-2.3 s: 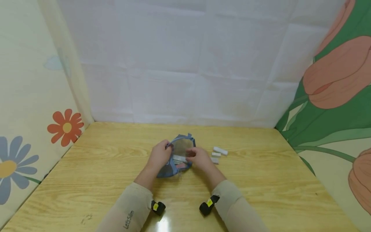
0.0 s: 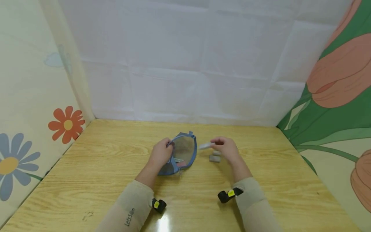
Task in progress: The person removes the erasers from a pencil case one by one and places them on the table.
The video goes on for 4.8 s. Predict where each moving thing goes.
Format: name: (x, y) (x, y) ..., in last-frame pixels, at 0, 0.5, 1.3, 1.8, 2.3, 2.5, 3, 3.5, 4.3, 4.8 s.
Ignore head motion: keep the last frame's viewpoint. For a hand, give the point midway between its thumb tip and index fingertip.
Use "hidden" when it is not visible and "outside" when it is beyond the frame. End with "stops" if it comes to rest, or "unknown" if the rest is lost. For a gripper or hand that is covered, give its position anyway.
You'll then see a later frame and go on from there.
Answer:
long pale gray eraser: (206, 146) (221, 142) (228, 146) stops
right hand: (205, 144) (220, 140) (225, 145) (225, 147) (226, 145) (222, 142) (204, 142) (190, 149) (177, 162) (177, 165)

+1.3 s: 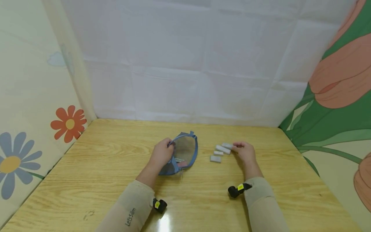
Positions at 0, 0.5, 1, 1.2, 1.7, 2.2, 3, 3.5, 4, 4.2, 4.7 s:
right hand: (226, 145) (227, 147) (227, 145) (223, 142) (205, 142) (191, 149) (178, 161) (178, 165) (179, 162) (180, 161) (183, 159)

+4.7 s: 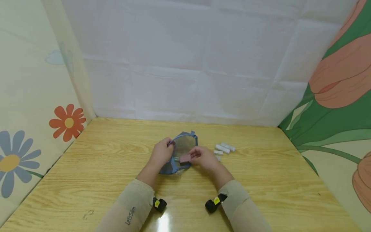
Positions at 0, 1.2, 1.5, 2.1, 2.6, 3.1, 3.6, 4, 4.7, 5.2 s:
pink eraser: (185, 158) (220, 145) (228, 149) (229, 156) stops
right hand: (183, 158) (217, 147) (226, 151) (227, 158) (227, 156) (227, 151) (206, 147) (191, 150) (178, 158) (175, 161)

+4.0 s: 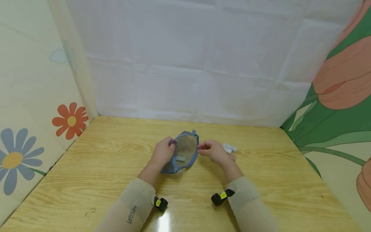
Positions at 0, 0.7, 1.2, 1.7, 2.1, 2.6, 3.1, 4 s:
small eraser with printed green-gray sleeve: (180, 159) (180, 159) (180, 159) (181, 158) (189, 153) (211, 152) (224, 153) (229, 160)
right hand: (192, 150) (179, 157) (176, 160) (178, 159) (187, 153) (209, 152) (222, 155) (226, 160)

